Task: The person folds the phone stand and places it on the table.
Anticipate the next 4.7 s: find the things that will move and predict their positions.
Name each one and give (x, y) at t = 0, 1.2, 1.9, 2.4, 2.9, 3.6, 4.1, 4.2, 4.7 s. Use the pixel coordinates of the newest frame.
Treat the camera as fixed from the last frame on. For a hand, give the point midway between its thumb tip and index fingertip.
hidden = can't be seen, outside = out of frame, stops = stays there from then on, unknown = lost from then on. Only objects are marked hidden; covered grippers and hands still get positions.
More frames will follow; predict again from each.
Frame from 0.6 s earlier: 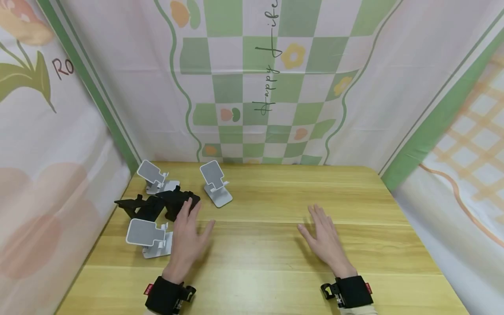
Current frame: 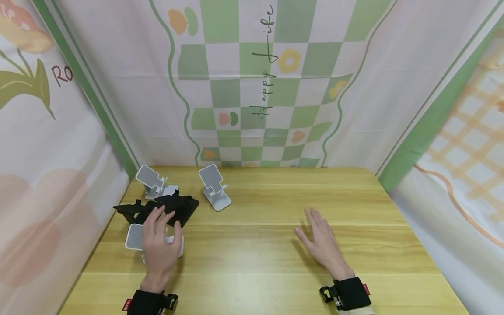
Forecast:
white folding phone stand: (142, 241) (142, 241) (157, 243) (157, 243) (158, 243) (175, 242) (193, 236) (198, 234) (216, 230)
left hand: (182, 219) (130, 233) (140, 237) (150, 235) (148, 236) (170, 236) (189, 228) (194, 226) (213, 219)

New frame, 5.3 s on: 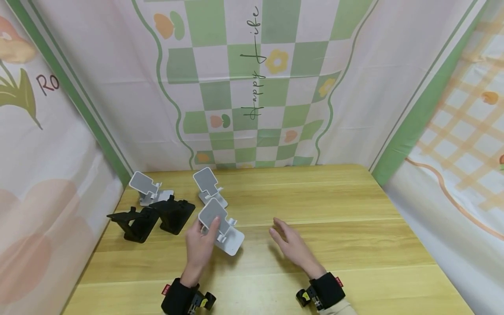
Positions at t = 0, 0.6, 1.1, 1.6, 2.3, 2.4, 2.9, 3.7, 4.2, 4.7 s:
white folding phone stand: (221, 227) (232, 228) (241, 231) (245, 235) (248, 238) stops
left hand: (224, 216) (239, 216) (247, 217) (254, 220) (258, 223) stops
right hand: (281, 225) (274, 226) (270, 230) (266, 233) (263, 241) stops

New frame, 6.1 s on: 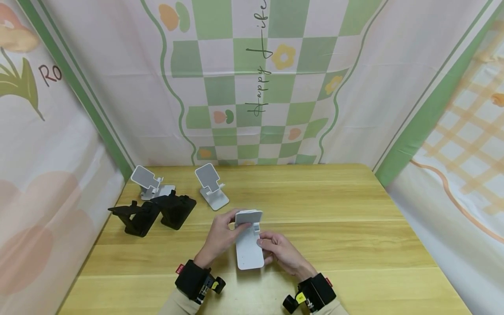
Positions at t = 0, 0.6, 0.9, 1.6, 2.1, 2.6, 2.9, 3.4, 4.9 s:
white folding phone stand: (250, 239) (250, 237) (251, 237) (252, 238) (253, 237) (256, 236) (258, 235) (259, 234) (260, 231)
left hand: (258, 220) (258, 213) (261, 214) (259, 216) (259, 219) (262, 224) (263, 226) (264, 231) (264, 237)
right hand: (263, 243) (264, 241) (266, 240) (267, 239) (268, 238) (271, 235) (272, 235) (274, 234) (275, 231)

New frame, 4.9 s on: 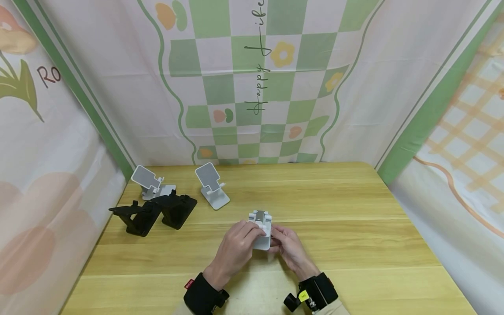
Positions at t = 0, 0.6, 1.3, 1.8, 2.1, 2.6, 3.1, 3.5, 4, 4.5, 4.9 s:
left hand: (264, 236) (272, 238) (259, 217) (256, 215) (256, 216) (259, 222) (260, 223) stops

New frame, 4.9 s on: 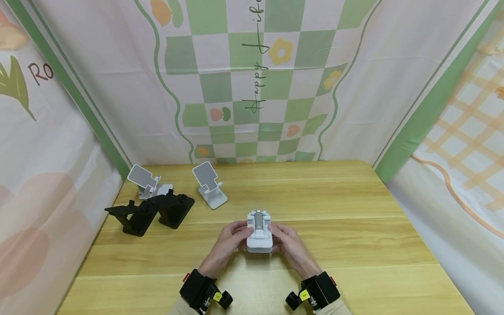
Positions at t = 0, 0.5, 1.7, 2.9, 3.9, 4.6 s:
white folding phone stand: (259, 232) (259, 232) (258, 232) (271, 219) stops
left hand: (259, 226) (259, 228) (257, 227) (250, 228) (251, 231) (250, 232)
right hand: (275, 229) (273, 230) (273, 229) (285, 214) (287, 217) (288, 219)

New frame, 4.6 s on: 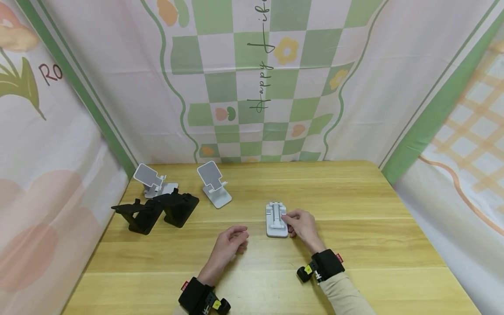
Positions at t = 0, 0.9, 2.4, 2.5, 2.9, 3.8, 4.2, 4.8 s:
white folding phone stand: (214, 185) (214, 185) (215, 184) (215, 185) (214, 184) (219, 185) (226, 187) (235, 190)
left hand: (255, 232) (239, 213) (210, 172) (209, 172) (217, 176) (222, 177) (229, 176) (241, 177)

